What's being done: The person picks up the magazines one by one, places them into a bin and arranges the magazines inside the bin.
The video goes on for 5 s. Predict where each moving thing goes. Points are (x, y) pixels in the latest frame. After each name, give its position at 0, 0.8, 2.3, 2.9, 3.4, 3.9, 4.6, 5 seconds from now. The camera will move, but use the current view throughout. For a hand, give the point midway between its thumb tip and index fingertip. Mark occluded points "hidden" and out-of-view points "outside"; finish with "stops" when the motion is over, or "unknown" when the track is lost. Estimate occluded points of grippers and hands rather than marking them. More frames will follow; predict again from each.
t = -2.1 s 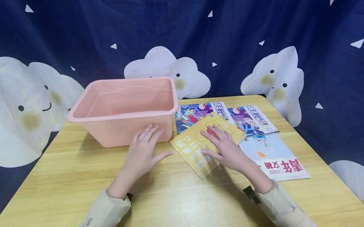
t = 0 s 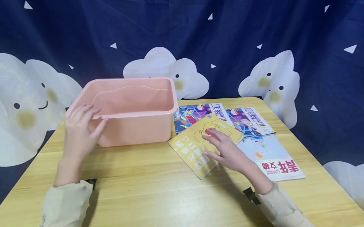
left hand: (101, 116) (78, 113) stops

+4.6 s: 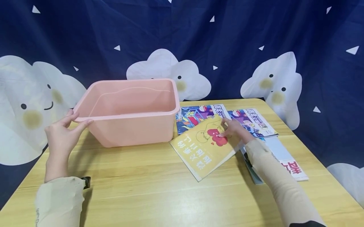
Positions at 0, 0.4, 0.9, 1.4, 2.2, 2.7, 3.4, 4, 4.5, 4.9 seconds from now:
yellow book with a red heart: (207, 145) (209, 148) (210, 148) (215, 141) (228, 109) (220, 97) (194, 89) (171, 86) (154, 90) (139, 89)
right hand: (219, 131) (225, 132) (230, 130) (239, 123) (258, 104) (252, 97) (227, 85) (207, 81) (187, 79) (172, 76)

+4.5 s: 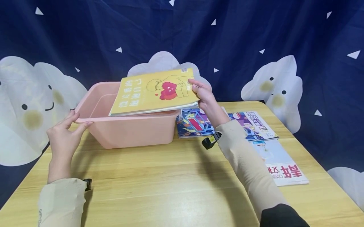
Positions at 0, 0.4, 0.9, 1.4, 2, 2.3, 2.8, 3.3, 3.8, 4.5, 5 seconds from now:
yellow book with a red heart: (156, 91) (141, 90) (135, 94) (144, 112) stops
right hand: (189, 81) (173, 78) (164, 79) (158, 82) (181, 82) (189, 83) (201, 90) (208, 96) (218, 105) (220, 114) (222, 117)

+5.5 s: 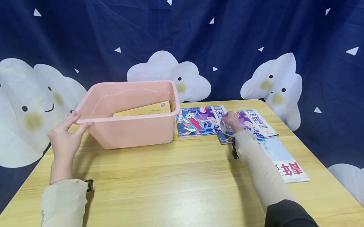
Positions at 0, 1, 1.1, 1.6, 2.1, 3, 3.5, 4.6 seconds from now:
blue and purple illustrated magazine: (204, 120) (203, 121) (203, 121) (203, 121) (205, 117) (207, 107) (209, 102) (216, 91)
right hand: (223, 120) (222, 122) (222, 122) (225, 121) (229, 116) (232, 104) (237, 100) (248, 91)

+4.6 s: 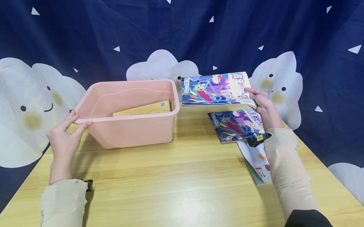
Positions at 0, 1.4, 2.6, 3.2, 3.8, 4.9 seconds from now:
blue and purple illustrated magazine: (216, 90) (199, 89) (169, 89) (158, 86) (145, 87) (146, 99)
left hand: (81, 117) (80, 117) (81, 117) (87, 116) (91, 116) (90, 116)
right hand: (248, 90) (232, 87) (205, 85) (194, 84) (182, 86) (170, 90)

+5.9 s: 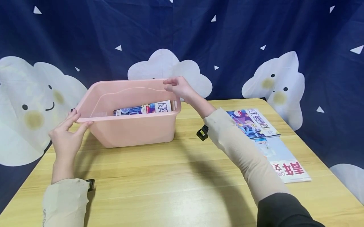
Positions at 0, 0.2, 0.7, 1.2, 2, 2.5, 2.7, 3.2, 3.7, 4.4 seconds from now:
right hand: (163, 85) (167, 85) (180, 86) (191, 90) (210, 98) (222, 104) (228, 106) (238, 111) (251, 118) unknown

